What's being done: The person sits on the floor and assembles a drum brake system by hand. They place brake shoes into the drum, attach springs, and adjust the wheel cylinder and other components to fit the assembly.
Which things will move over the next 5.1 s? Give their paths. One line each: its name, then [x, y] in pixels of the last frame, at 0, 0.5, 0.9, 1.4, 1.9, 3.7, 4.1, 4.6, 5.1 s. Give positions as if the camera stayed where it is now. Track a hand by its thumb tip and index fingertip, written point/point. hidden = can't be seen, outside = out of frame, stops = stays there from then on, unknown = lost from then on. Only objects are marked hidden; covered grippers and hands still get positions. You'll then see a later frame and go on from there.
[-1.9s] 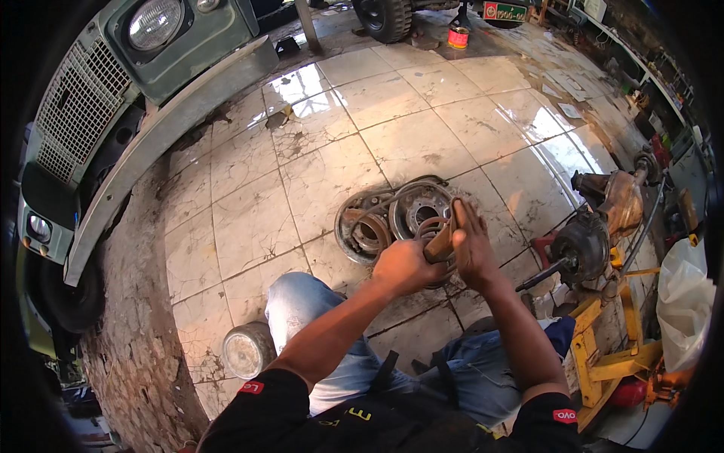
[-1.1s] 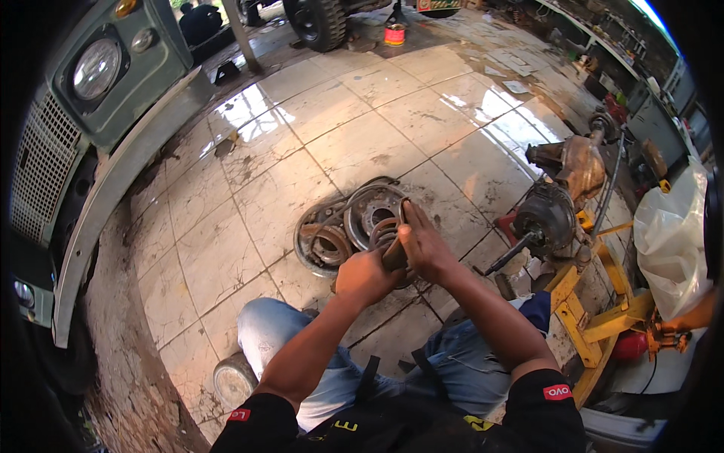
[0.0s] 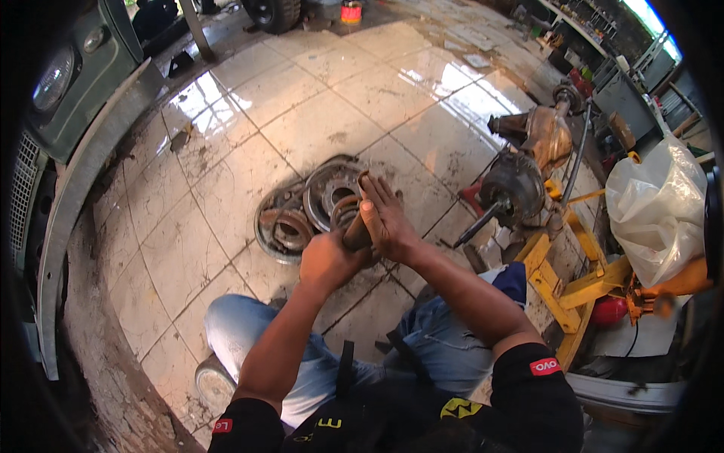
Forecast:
curved brake shoe with ring end: [355, 238] [354, 230] [346, 232] [340, 227] [351, 235] [340, 223] [344, 227] [340, 227] [338, 225]
left hand: [367, 250]/[349, 244] [364, 244]/[347, 233] [359, 244]/[342, 234] [353, 242]/[341, 235] [357, 253]/[341, 241] [351, 242]/[335, 227] [350, 245]/[336, 228] [348, 244]/[336, 230] [344, 243]/[332, 230]
right hand: [364, 206]/[364, 180] [370, 192]/[370, 171] [366, 203]/[365, 177] [372, 213]/[363, 180] [378, 216]/[363, 177] [380, 218]/[369, 177] [372, 221]/[373, 176] [365, 225]/[372, 178] [371, 218]/[365, 178]

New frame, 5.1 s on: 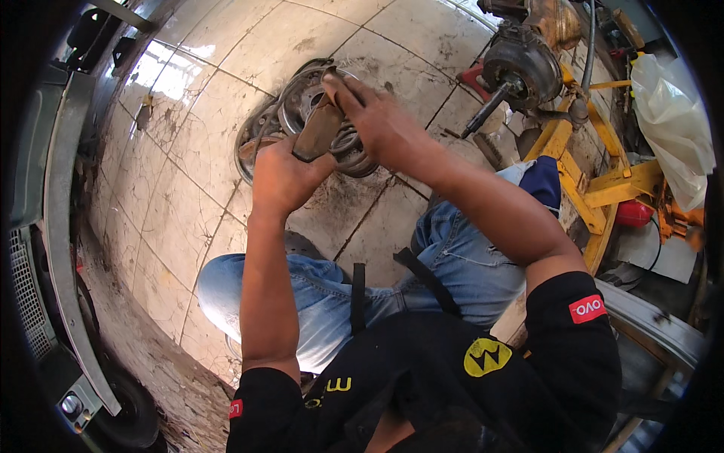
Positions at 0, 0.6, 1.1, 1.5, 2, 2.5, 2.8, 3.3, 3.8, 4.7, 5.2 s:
curved brake shoe with ring end: [313, 140] [327, 151] [333, 147] [334, 143] [330, 143] [321, 135] [318, 131] [312, 135] [307, 129] [310, 135] [306, 129]
piece of brown sandpaper: [331, 84] [342, 93] [340, 95] [342, 83] [346, 87] [330, 78] [332, 76] [316, 76] [330, 69] [316, 72] [335, 65]
left hand: [325, 160]/[309, 147] [332, 172]/[315, 153] [338, 166]/[320, 147] [339, 165]/[322, 148] [332, 165]/[315, 150] [335, 158]/[320, 154] [332, 151]/[317, 152] [330, 140]/[334, 150] stops
right hand: [352, 122]/[332, 77] [360, 114]/[328, 87] [363, 113]/[334, 91] [372, 107]/[344, 80] [371, 107]/[340, 71] [364, 105]/[331, 68] [362, 104]/[337, 64] [356, 106]/[331, 66] [360, 103]/[339, 58] [352, 101]/[331, 63] [340, 102]/[335, 58]

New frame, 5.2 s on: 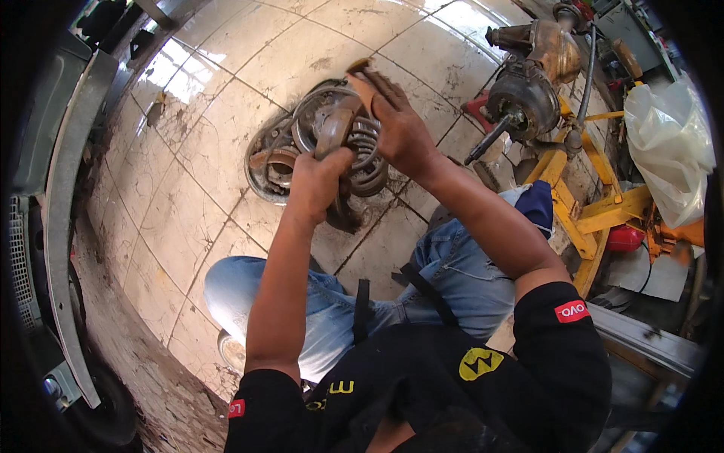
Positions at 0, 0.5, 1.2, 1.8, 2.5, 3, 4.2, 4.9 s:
curved brake shoe with ring end: [330, 140] [319, 138] [332, 150] [347, 152] [353, 157] [361, 163] [353, 158] [349, 151]
piece of brown sandpaper: [362, 84] [362, 84] [328, 109] [347, 100] [350, 99] [360, 116] [358, 110] [355, 103]
left hand: [348, 152]/[351, 158] [336, 152]/[323, 154] [348, 170]/[329, 166] [359, 174]/[340, 169] [359, 180]/[340, 171] [361, 183]/[344, 172] [358, 179]/[340, 164] [362, 170]/[345, 168]
right hand: [363, 119]/[363, 78] [379, 113]/[356, 79] [368, 131]/[332, 104] [377, 128]/[345, 97] [381, 126]/[349, 97] [379, 128]/[354, 105] [385, 126]/[358, 100] [381, 130]/[358, 95]

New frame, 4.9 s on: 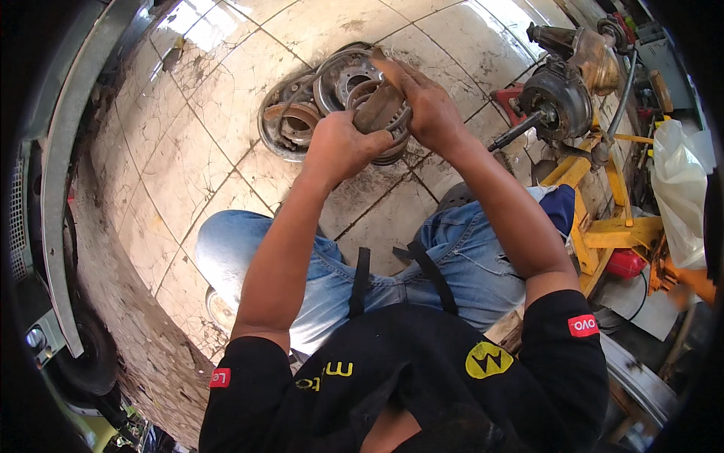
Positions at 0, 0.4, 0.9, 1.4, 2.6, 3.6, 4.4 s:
curved brake shoe with ring end: [373, 116] [358, 122] [352, 143] [355, 140] [350, 164] [363, 167] [367, 166]
piece of brown sandpaper: [387, 68] [385, 66] [395, 64] [397, 54] [378, 61] [388, 70] [395, 72]
left hand: [385, 137]/[366, 132] [380, 126]/[379, 139] [368, 115]/[378, 119] [367, 126]/[386, 122] [359, 105]/[385, 116] [367, 111]/[385, 121] [375, 113]/[391, 126]
right hand: [410, 100]/[392, 60] [411, 91]/[396, 48] [414, 88]/[400, 48] [430, 83]/[411, 46] [394, 92]/[374, 57] [406, 89]/[389, 55] [404, 94]/[391, 56]

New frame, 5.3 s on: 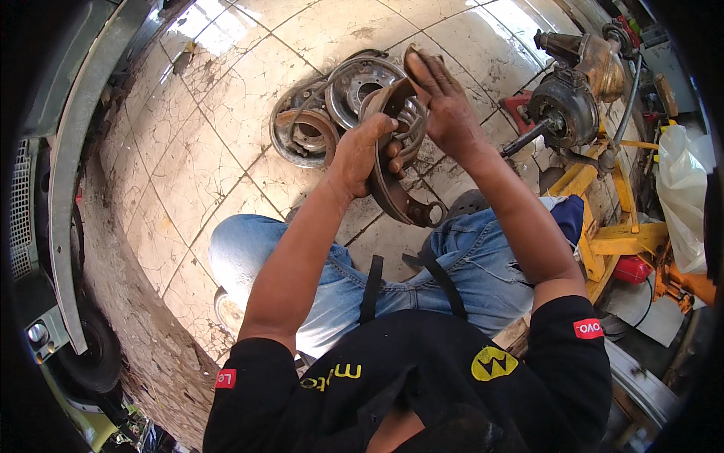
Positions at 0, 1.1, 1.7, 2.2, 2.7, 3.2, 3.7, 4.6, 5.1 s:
curved brake shoe with ring end: [382, 162] [172, 160] [244, 121] [263, 130] [264, 138] [260, 152] [255, 149] [282, 117] [296, 110]
piece of brown sandpaper: [415, 66] [394, 84] [465, 39] [451, 91] [332, 64] [357, 74] hidden hidden [428, 166]
large coil spring: [404, 125] [387, 130] [453, 66] [453, 66] [492, 87] stops
round brake backing plate with wheel cylinder and hose: [366, 94] [366, 94] [366, 94] [366, 94] [364, 94] [386, 104] [393, 114] stops
left hand: [391, 120]/[403, 129] [154, 114]/[175, 102] [262, 119]/[260, 125] [280, 133]/[273, 144] [279, 142]/[278, 146] [274, 156]/[274, 158] [269, 149]/[268, 160] [297, 124]/[292, 127] [312, 119]/[310, 120]
right hand: [426, 98]/[411, 59] [395, 100]/[400, 89] [463, 46]/[467, 44] [461, 92]/[457, 87] [345, 74]/[328, 68] [374, 89]/[373, 85] [436, 137]/[432, 131] [424, 157]/[417, 154] [425, 151]/[422, 149]

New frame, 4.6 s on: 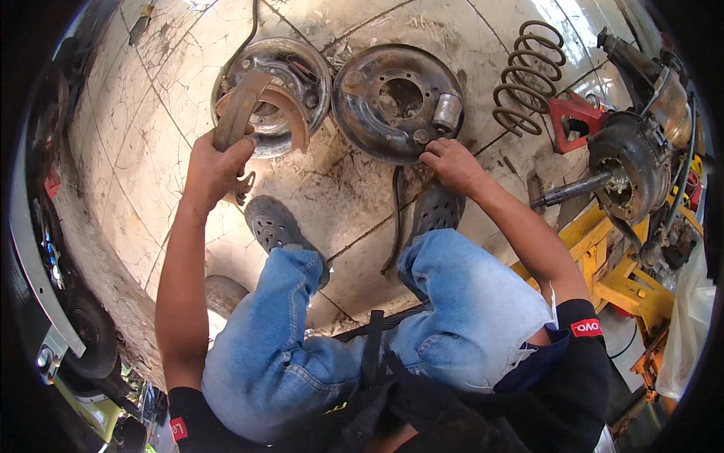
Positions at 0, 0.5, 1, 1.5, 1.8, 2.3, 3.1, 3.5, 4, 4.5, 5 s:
curved brake shoe with ring end: [230, 128] [248, 119] [255, 128] [249, 116] [315, 146] [349, 161] [352, 158] [365, 160] [381, 103] [358, 164] [357, 161]
piece of brown sandpaper: hidden [437, 178] [428, 193] [466, 183] [484, 157] [480, 148] stops
left hand: [251, 140]/[249, 137] [271, 137]/[272, 129] [277, 145]/[277, 137] [273, 125]/[278, 125] [308, 98]/[322, 112] [340, 134]/[349, 138] [343, 136]/[332, 140] [345, 125]/[345, 128] [344, 120]/[336, 119] [338, 128]/[341, 150] [340, 124]/[332, 145]
right hand: [434, 165]/[426, 160] [436, 157]/[432, 148] [433, 169]/[425, 151] [473, 160]/[476, 144] [485, 141]/[497, 129] [427, 169]/[422, 171] [428, 157]/[430, 156] [432, 169]/[430, 151] [445, 120]/[440, 110] [417, 153]/[417, 137] [418, 171]/[418, 161]

